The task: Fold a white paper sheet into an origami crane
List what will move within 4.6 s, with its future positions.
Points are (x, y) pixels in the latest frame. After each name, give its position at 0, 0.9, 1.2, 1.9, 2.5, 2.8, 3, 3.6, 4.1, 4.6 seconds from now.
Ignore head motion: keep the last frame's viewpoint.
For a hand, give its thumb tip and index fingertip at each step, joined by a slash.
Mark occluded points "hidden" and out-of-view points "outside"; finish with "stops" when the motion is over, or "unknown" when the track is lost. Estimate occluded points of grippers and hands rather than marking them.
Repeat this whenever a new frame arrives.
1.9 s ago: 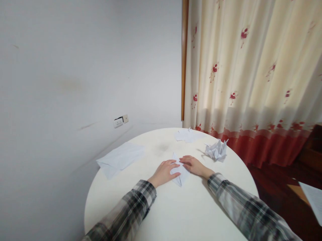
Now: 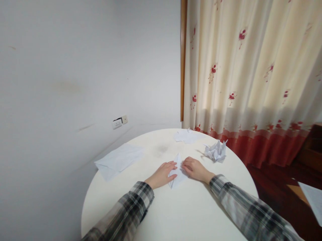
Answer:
left hand: (176, 176)/(178, 170) (177, 177)/(180, 170) (170, 173)/(179, 167) (173, 161)/(179, 164) (174, 169)/(174, 159) (171, 171)/(174, 161) (173, 171)/(177, 165) (174, 172)/(178, 167) stops
right hand: (184, 168)/(182, 170) (184, 168)/(181, 165) (186, 162)/(182, 160) (185, 162)/(183, 156) (182, 169)/(181, 160) (183, 169)/(180, 159) (182, 169)/(177, 166) stops

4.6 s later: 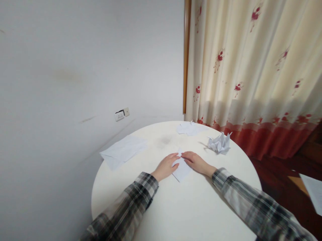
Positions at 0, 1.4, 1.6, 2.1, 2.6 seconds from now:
partly folded white origami paper: (181, 167) (181, 165) (182, 165) (182, 161) (181, 160)
left hand: (178, 164)/(182, 159) (178, 157)/(181, 162) (178, 158)/(180, 163) (182, 165)/(184, 167) (183, 168)/(187, 159)

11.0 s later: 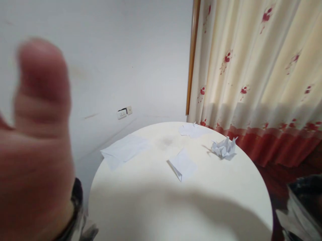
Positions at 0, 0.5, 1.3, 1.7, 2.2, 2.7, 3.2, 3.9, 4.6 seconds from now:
partly folded white origami paper: (182, 165) (182, 165) (182, 165) (185, 166) (185, 163) (185, 161) (185, 159) (184, 159) (187, 164)

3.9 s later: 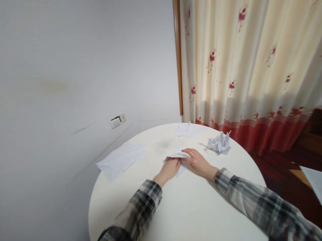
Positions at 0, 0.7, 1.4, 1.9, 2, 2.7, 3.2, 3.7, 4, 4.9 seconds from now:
left hand: (179, 161)/(183, 156) (183, 168)/(186, 162) (184, 166)/(188, 164) (188, 170)/(188, 161) (187, 169)/(188, 162) (190, 176)/(189, 164) (190, 176)/(188, 163) (190, 177)/(189, 164) (190, 177)/(188, 162) (189, 177)/(187, 170)
right hand: (189, 161)/(184, 162) (191, 163)/(186, 163) (188, 161)/(186, 161) (188, 163)/(186, 161) (187, 164)/(185, 161) (185, 164)/(186, 163) (186, 164)/(186, 164) (186, 164)/(186, 163) (186, 164)/(186, 163) (190, 168)/(185, 149)

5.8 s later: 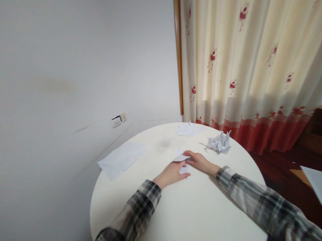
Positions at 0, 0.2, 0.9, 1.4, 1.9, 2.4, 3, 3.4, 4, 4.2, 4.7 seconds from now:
left hand: (189, 176)/(187, 167) (189, 176)/(188, 166) (189, 174)/(188, 163) (188, 173)/(190, 161) (188, 173)/(188, 163) (188, 173)/(188, 163) (189, 172)/(187, 162) (189, 173)/(189, 164) (188, 171)/(188, 166) stops
right hand: (187, 163)/(184, 153) (187, 163)/(183, 155) (186, 163)/(183, 155) (187, 162)/(183, 155) (188, 163)/(183, 155) (189, 160)/(182, 156) (188, 159)/(183, 159) (189, 160)/(185, 160) stops

